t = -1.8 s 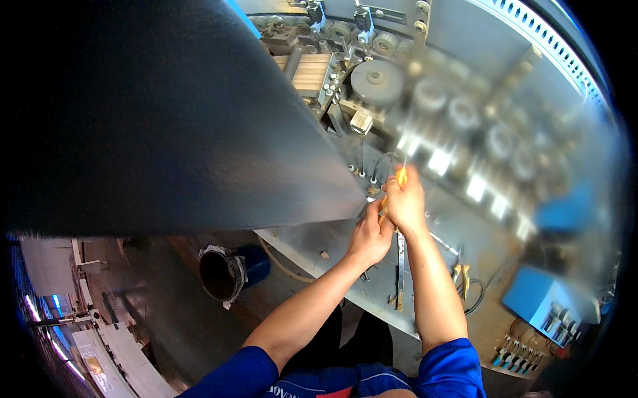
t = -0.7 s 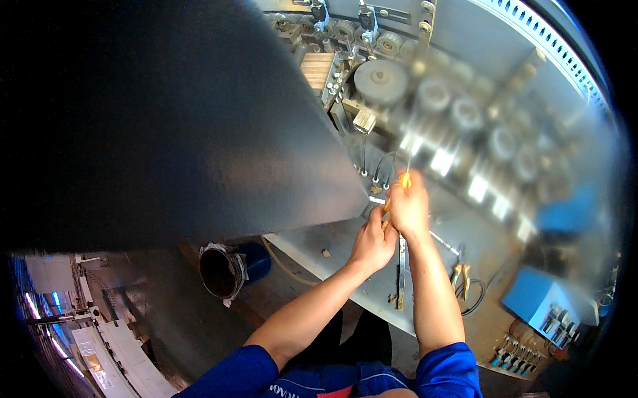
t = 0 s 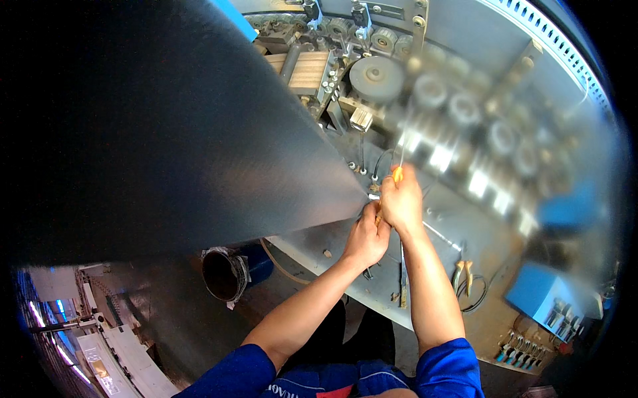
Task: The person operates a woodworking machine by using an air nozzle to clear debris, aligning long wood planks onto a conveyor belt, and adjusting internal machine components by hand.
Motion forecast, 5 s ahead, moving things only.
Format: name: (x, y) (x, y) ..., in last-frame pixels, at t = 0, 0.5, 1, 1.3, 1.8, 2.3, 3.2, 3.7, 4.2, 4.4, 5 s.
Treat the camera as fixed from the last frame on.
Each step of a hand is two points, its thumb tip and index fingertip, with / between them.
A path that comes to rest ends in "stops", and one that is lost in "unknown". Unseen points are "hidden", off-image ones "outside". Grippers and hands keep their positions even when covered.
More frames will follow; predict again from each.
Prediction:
orange air blow gun: (398, 175) (400, 166) (400, 181) (377, 284) (318, 265) (342, 245) stops
left hand: (388, 216)/(380, 204) (395, 206)/(385, 195) (397, 225)/(378, 201) (359, 307)/(351, 281) (300, 282)/(295, 257) (322, 255)/(314, 234) (300, 168)/(241, 117) (298, 180)/(238, 127) (278, 180)/(243, 133) (279, 176)/(245, 130) (284, 182)/(236, 131)
right hand: (391, 178)/(397, 169) (395, 167)/(399, 163) (395, 182)/(395, 173) (369, 290)/(380, 275) (384, 315)/(391, 308) (379, 324)/(386, 320) (386, 320)/(392, 315) (474, 218)/(495, 202) (491, 140)/(517, 131) (493, 150)/(515, 139) (536, 162)/(548, 171)

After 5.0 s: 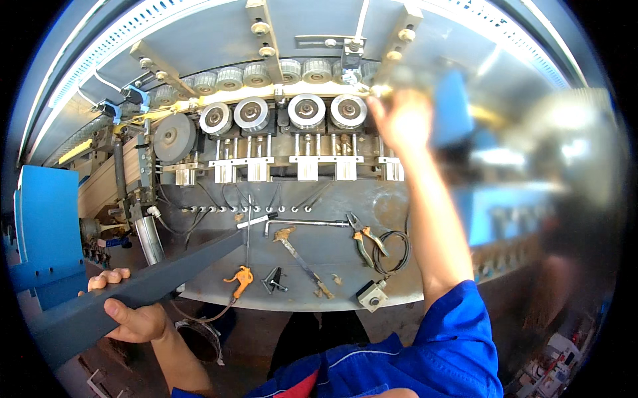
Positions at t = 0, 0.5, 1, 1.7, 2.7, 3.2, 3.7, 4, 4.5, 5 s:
L-shaped metal wrench: (305, 223) (305, 223) (305, 223) (305, 223) (327, 14) (325, 42) (315, 187) (309, 250) (318, 256) (318, 256)
left hand: (109, 304)/(83, 286) (111, 305)/(83, 289) (111, 305)/(81, 288) (111, 299)/(81, 286) (114, 294)/(79, 290) (114, 291)/(77, 287) (114, 293)/(78, 287) (113, 296)/(81, 287) (110, 296)/(84, 283) (105, 274)/(86, 274)
right hand: (372, 103)/(398, 100) (369, 105)/(389, 91) (291, 132)/(304, 108) (362, 249)/(377, 225) (351, 59)/(359, 24) (357, 85)/(366, 56) (337, 226)/(342, 215) (330, 249)/(335, 236) (298, 113)/(322, 90) (334, 283)/(341, 267)

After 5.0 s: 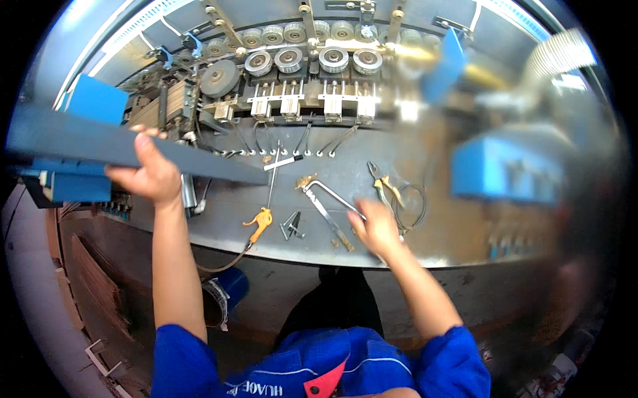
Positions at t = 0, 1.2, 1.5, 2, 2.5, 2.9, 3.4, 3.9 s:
long narrow wood plank: hidden hidden hidden (582, 140) (582, 140) (582, 151) (576, 154) (583, 170)
left hand: (142, 136)/(122, 137) (433, 302)/(432, 296) (533, 280)/(533, 270) (575, 265)/(573, 257) (594, 205)/(593, 196) (601, 176)/(602, 166) (598, 173)/(598, 164) (603, 178)/(602, 171)
right hand: (351, 217)/(359, 204) (476, 363)/(473, 362) (456, 370)/(454, 372) (537, 320)/(535, 321) (571, 282)/(570, 283) (570, 272)/(568, 273) (605, 221)/(604, 220) (610, 187)/(608, 186)

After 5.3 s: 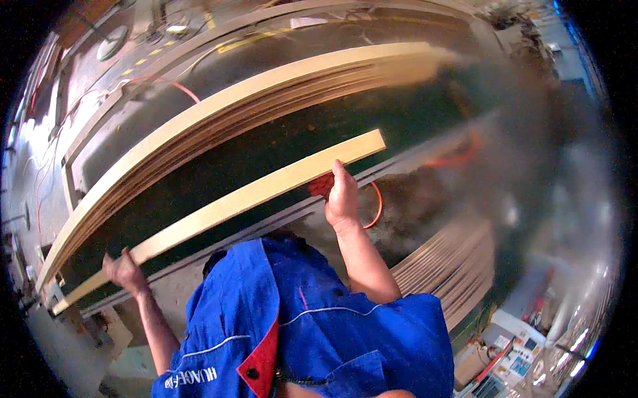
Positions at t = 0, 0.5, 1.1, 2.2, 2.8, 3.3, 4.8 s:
long narrow wood plank: (184, 231) (205, 216) (211, 216) (269, 218) (255, 197) (205, 202) (136, 273)
left hand: (126, 251)/(118, 249) (120, 260)/(125, 254) (130, 257)/(134, 252) (176, 270)/(183, 263) (300, 237)/(301, 239) unknown
right hand: (333, 164)/(319, 168) (398, 139)/(390, 146) (421, 142)/(412, 146) (471, 148)/(466, 147) (387, 147)/(387, 134) (241, 235)/(230, 223) (135, 290)/(127, 276)

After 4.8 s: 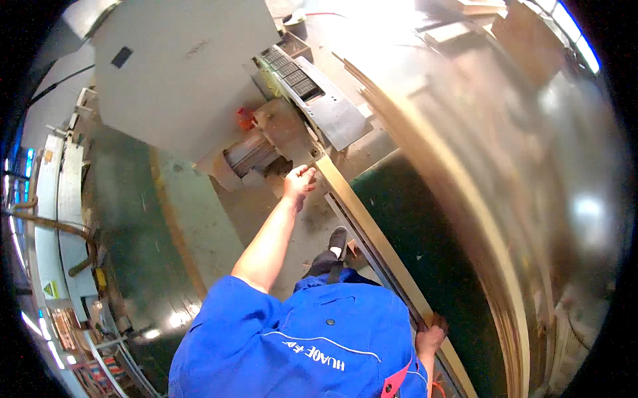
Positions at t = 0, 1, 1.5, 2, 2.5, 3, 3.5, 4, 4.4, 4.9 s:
long narrow wood plank: (420, 302) (415, 297) (419, 306) (418, 302) (419, 305) (418, 305) (426, 326) (438, 341) (449, 359) (458, 372)
left hand: (314, 170)/(308, 168) (318, 168)/(318, 169) (312, 175)/(309, 184) (325, 181)/(329, 184) (316, 174)/(322, 179) (307, 178)/(309, 178) (311, 191)/(308, 199) (346, 239)/(352, 223) (354, 243)/(371, 228) (358, 241)/(376, 219)
right hand: (422, 324)/(436, 313) (419, 324)/(439, 318) (419, 323)/(439, 319) (419, 323)/(438, 319) (418, 323)/(438, 320) (408, 316)/(427, 315) (404, 332)/(428, 337) (428, 353)/(439, 361) (450, 370)/(442, 368) (456, 382)/(454, 379)

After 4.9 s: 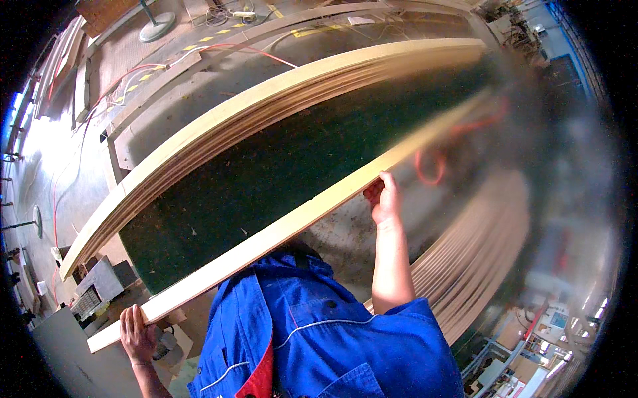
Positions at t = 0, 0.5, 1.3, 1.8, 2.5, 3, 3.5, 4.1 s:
long narrow wood plank: (347, 189) (346, 188) (293, 218) (292, 212) (273, 223) (264, 227) (273, 221) (279, 218)
left hand: (150, 324)/(134, 307) (147, 327)/(130, 311) (190, 291)/(170, 280) (174, 309)/(168, 307) (168, 309)/(169, 309) (169, 299)/(173, 295) (179, 292)/(182, 291) (177, 292)/(180, 291)
right hand: (384, 171)/(378, 174) (386, 165)/(377, 173) (368, 161)/(370, 160) (308, 184)/(315, 167) (293, 195)/(295, 181) (280, 198)/(279, 183) (279, 196)/(279, 179) (282, 193)/(282, 177)

